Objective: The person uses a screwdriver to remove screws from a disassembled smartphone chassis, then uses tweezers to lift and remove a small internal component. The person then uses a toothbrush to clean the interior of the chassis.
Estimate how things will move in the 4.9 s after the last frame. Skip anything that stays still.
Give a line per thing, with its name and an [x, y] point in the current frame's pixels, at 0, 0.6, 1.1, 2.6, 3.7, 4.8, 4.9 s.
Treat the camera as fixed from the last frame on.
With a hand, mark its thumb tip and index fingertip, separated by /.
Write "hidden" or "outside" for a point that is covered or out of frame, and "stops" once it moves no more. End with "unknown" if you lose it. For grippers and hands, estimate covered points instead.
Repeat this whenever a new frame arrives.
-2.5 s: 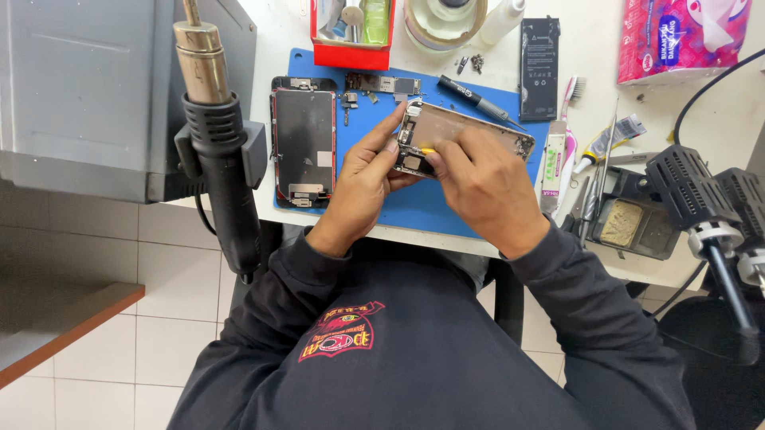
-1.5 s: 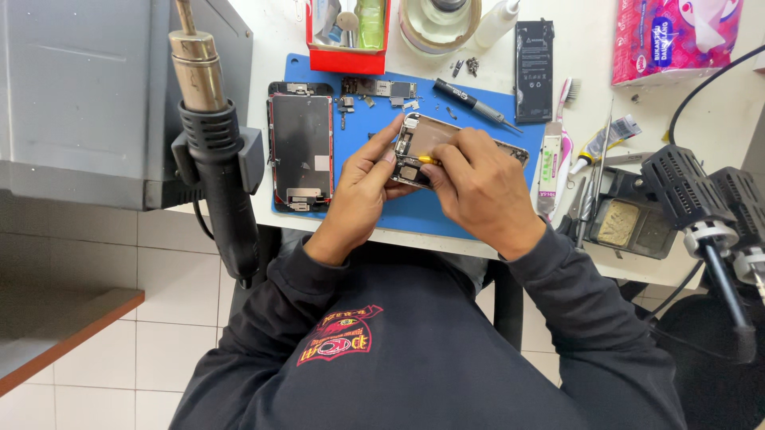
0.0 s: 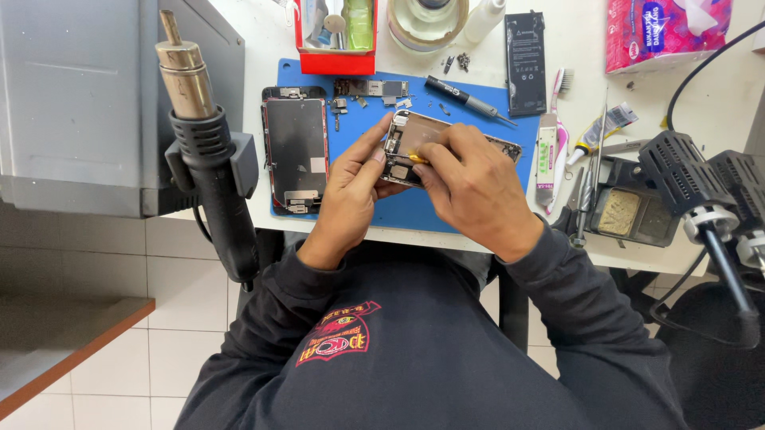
rose-gold smartphone chassis: [449, 150] [451, 152] [449, 150] [419, 174] [413, 184] [425, 130] [433, 128]
small gold screwdriver: [416, 159] [419, 162] [418, 159] [481, 129] hidden hidden hidden
left hand: [380, 152]/[390, 116] [380, 154]/[391, 117] [381, 152]/[390, 115] [345, 161]/[360, 129] [342, 169]/[363, 134] [346, 144]/[353, 112] [357, 142]/[365, 108]
right hand: [419, 161]/[424, 151] [424, 162]/[426, 155] [423, 160]/[422, 153] [486, 136]/[481, 127] [489, 138]/[458, 111] [467, 154]/[464, 142] [417, 170]/[427, 135]

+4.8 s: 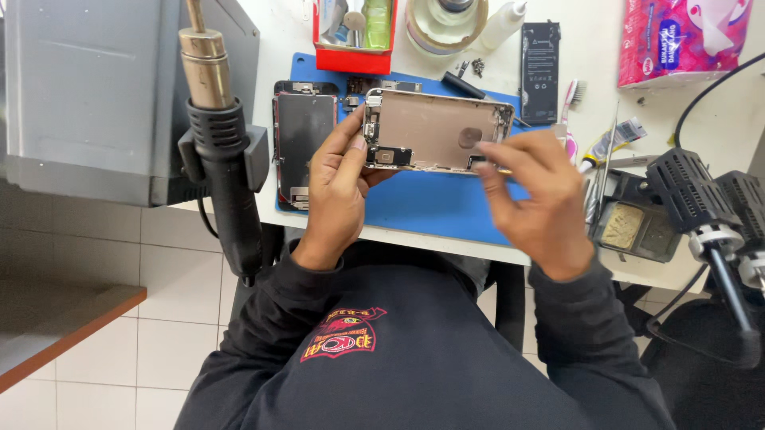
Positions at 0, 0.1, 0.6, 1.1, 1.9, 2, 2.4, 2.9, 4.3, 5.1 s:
rose-gold smartphone chassis: [438, 133] [446, 131] [454, 139] [460, 151] [457, 159] [457, 159] [464, 158] [456, 145] [401, 147] [451, 169]
left hand: [357, 142]/[366, 110] [369, 140]/[378, 106] [381, 149]/[388, 114] [387, 155]/[397, 123] [396, 159]/[411, 127] [397, 159]/[411, 128] [401, 158]/[415, 124] [377, 127]/[393, 105] [348, 119]/[358, 91] [412, 123]/[431, 105]
right hand: [480, 159]/[478, 147] [429, 173]/[441, 138] [421, 166]/[427, 151] [414, 178]/[430, 167] [416, 179]/[422, 170] [416, 178]/[423, 170] [417, 175]/[429, 167] [492, 149]/[493, 143] [451, 174]/[456, 153] [545, 175]/[558, 150]

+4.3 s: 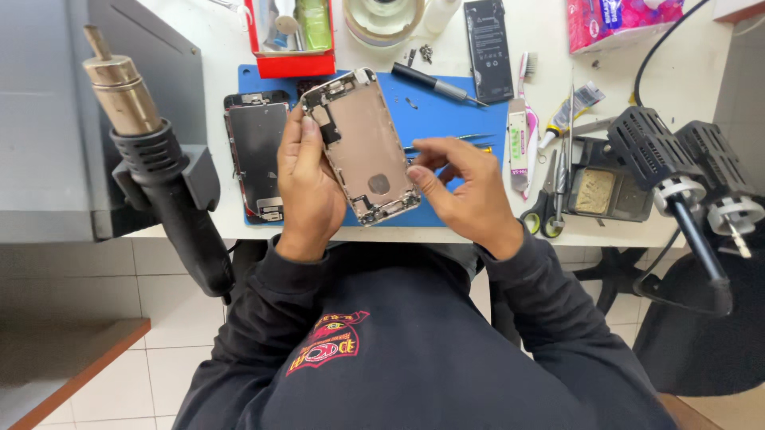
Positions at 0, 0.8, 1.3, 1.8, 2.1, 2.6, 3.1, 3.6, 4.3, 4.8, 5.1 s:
rose-gold smartphone chassis: [361, 147] [413, 161] [410, 161] [405, 161] [403, 159] [402, 161] stops
flat metal pry tool with green and purple label: [518, 145] [515, 137] [530, 137] [453, 123] [442, 145] [426, 153] [410, 147] [419, 147] [413, 148] stops
left hand: [302, 126]/[309, 97] [366, 121]/[384, 100] [361, 120]/[378, 100] [359, 122]/[376, 107] [357, 122]/[372, 102] [352, 128]/[367, 107] [348, 123]/[361, 100] [352, 130]/[364, 107] stops
right hand: [410, 167]/[412, 145] [511, 153]/[519, 126] [527, 149]/[531, 122] [445, 131]/[487, 74] [437, 148]/[454, 135] [434, 158]/[427, 146] [417, 149]/[407, 134] [402, 146]/[404, 132] [401, 145]/[397, 135] [401, 155]/[399, 136] [398, 153]/[395, 139]

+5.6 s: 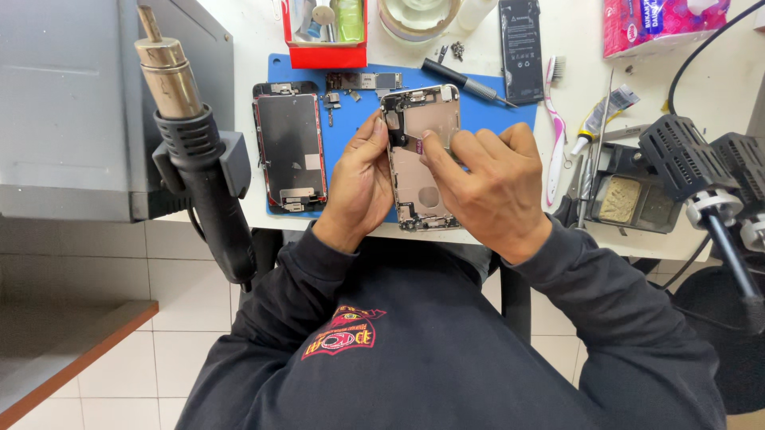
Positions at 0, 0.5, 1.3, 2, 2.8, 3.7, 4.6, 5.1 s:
rose-gold smartphone chassis: [423, 158] [426, 161] [424, 163] [423, 163] [425, 167] [427, 175] [431, 184] [433, 185]
flat metal pry tool with green and purple label: [445, 153] [450, 152] [449, 159] [448, 157] [455, 150] [440, 125] [451, 126] [456, 140]
left hand: [381, 122]/[397, 101] [383, 123]/[400, 101] [381, 123]/[397, 100] [378, 123]/[381, 87] [385, 129]/[399, 105] [391, 136]/[398, 98] [408, 162]/[405, 85] [412, 164]/[408, 87]
right hand: [435, 146]/[424, 139] [431, 153]/[435, 136] [433, 153]/[429, 145] [434, 150]/[427, 142] [446, 154]/[446, 135] [415, 133]/[413, 104] [422, 144]/[436, 122] [438, 150]/[446, 139]

